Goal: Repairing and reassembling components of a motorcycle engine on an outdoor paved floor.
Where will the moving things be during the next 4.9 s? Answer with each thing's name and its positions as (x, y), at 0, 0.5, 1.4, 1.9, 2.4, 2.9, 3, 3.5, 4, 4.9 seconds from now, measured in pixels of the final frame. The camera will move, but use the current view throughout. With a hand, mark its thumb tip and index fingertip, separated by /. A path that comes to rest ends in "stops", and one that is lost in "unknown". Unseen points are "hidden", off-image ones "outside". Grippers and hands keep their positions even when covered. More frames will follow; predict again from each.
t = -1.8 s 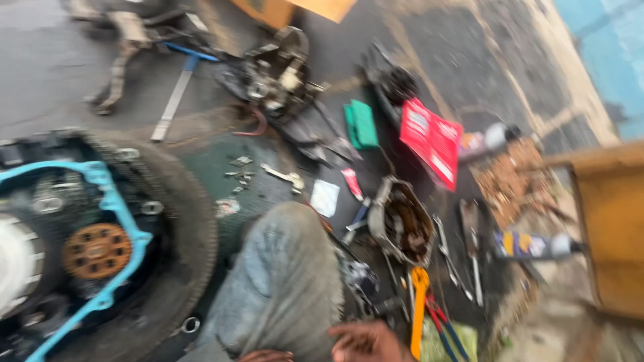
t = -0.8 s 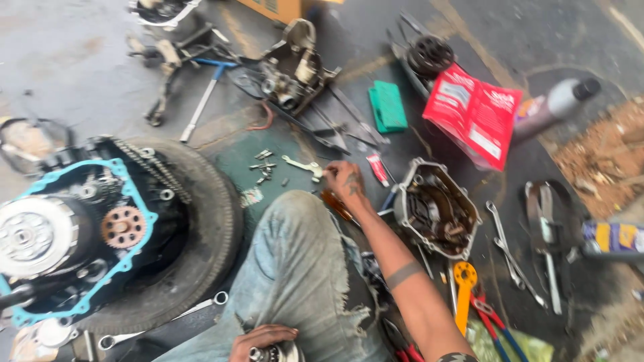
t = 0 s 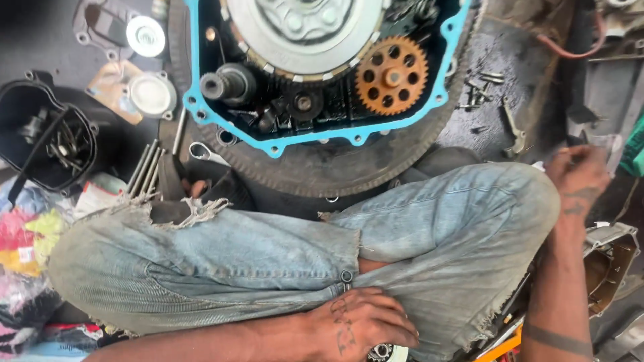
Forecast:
round metal rotor with gear and shaft: (385, 354) (392, 354) (391, 361) (396, 353) (396, 346) (395, 338) (395, 335) (394, 333) stops
thin metal wire: hidden hidden hidden hidden hidden hidden hidden hidden (405, 298) (427, 297)
left hand: (385, 360)/(412, 347) (393, 356)/(417, 343) (389, 353)/(405, 345) outside/(404, 336) outside/(410, 329) outside/(406, 318) outside/(406, 314) outside/(409, 308) (414, 361)/(415, 315) (406, 330)/(420, 308)
right hand: (566, 160)/(569, 157) (469, 332)/(460, 320) (411, 356)/(405, 341) (414, 347)/(415, 335) (403, 339)/(409, 321) (403, 327)/(408, 308) (402, 321)/(408, 302) (400, 312)/(406, 294) (411, 294)/(415, 280) (438, 300)/(444, 279)

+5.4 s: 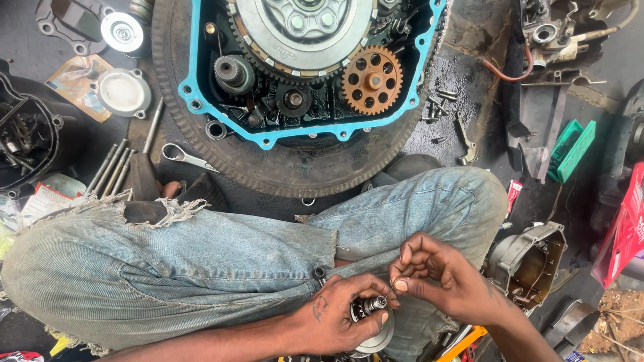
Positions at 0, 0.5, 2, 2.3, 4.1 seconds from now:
round metal rotor with gear and shaft: (370, 320) (371, 325) (370, 333) (371, 348) hidden
thin metal wire: (391, 287) (394, 289) (387, 285) (432, 268) hidden
left hand: (383, 317)/(393, 299) (383, 311)/(389, 301) (385, 295)/(393, 303) outside/(404, 303) unknown
right hand: (400, 286)/(403, 267) (407, 278)/(409, 264) (387, 313)/(389, 289) (430, 277)/(433, 261) (487, 154)/(502, 144)

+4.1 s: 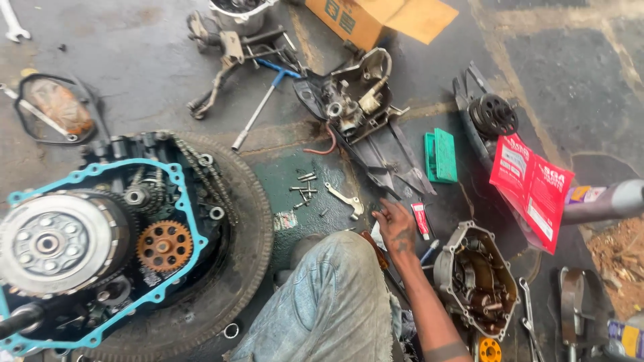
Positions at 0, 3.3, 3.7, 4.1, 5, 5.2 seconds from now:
flat metal lever arm: (344, 199) (344, 199) (344, 199) (344, 199) (323, 235) (322, 237)
right hand: (373, 214)/(380, 201) outside (308, 349)/(329, 323) (292, 342)/(309, 309) (331, 253)/(331, 243) (329, 252)/(326, 242)

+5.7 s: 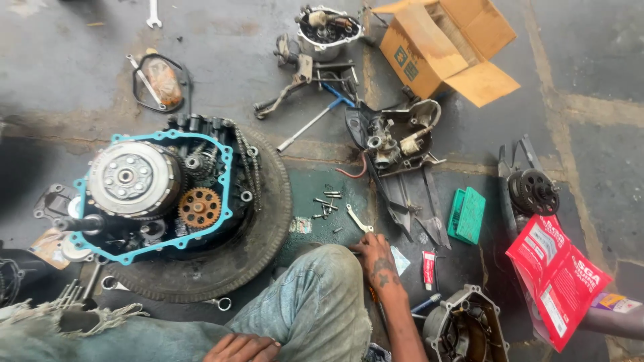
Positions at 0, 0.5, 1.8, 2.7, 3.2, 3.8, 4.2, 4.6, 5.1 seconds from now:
long silver ring spanner: (166, 296) (166, 296) (166, 296) (166, 296) (210, 300) (212, 274) (215, 248) (211, 260) (177, 261)
left hand: (274, 357)/(275, 343) (190, 243)/(190, 228) (182, 158)/(187, 151) (213, 170)/(192, 140) (214, 151)/(181, 151) (217, 142)/(196, 141) (214, 143)/(202, 130) (195, 153)/(200, 140) (203, 154)/(205, 130)
right hand: (359, 256)/(350, 247) (307, 180)/(311, 162) (214, 165)/(210, 135) (303, 315)/(306, 305) (150, 319)/(137, 308) (151, 321)/(137, 320) (231, 262)/(238, 235) (212, 227)/(221, 198) (188, 226)/(191, 222)

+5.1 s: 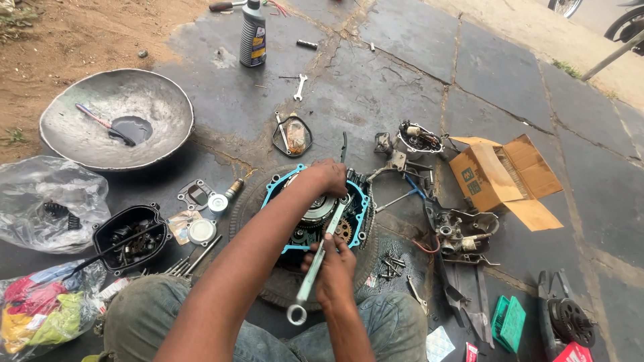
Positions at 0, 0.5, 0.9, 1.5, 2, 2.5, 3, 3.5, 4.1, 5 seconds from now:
long silver ring spanner: (320, 257) (318, 259) (313, 259) (311, 260) (323, 260) (319, 267) (322, 270) (306, 272) (311, 263) (325, 213)
left hand: (338, 191)/(339, 176) (338, 192)/(337, 175) (338, 193)/(339, 173) (336, 192)/(339, 173) (307, 171)/(301, 157) (257, 233)/(256, 214) (245, 234)/(255, 220) (243, 237)/(255, 230) (244, 238)/(251, 234) (245, 213)/(251, 216)
right hand: (327, 236)/(322, 235) (322, 246)/(302, 252) (323, 247)/(305, 256) (332, 260)/(315, 279) (335, 264)/(319, 286) (332, 269)/(311, 292) (331, 276)/(314, 303) (333, 276)/(316, 303) (338, 264)/(326, 296) (316, 264)/(316, 267)

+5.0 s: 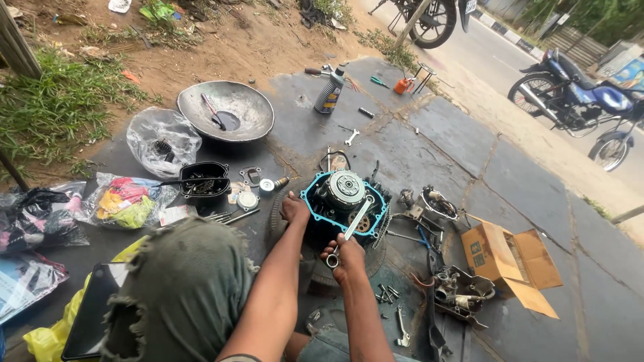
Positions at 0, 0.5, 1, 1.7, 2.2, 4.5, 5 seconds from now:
left hand: (295, 191)/(297, 198) (293, 139)/(293, 137) (312, 143)/(315, 149) (368, 174)/(369, 174) (399, 199)/(382, 187) (402, 191)/(398, 190) (397, 187)/(393, 187)
right hand: (341, 233)/(340, 236) (340, 235)/(338, 240) (343, 233)/(336, 235) (356, 239)/(342, 242) (356, 239)/(335, 245) unknown

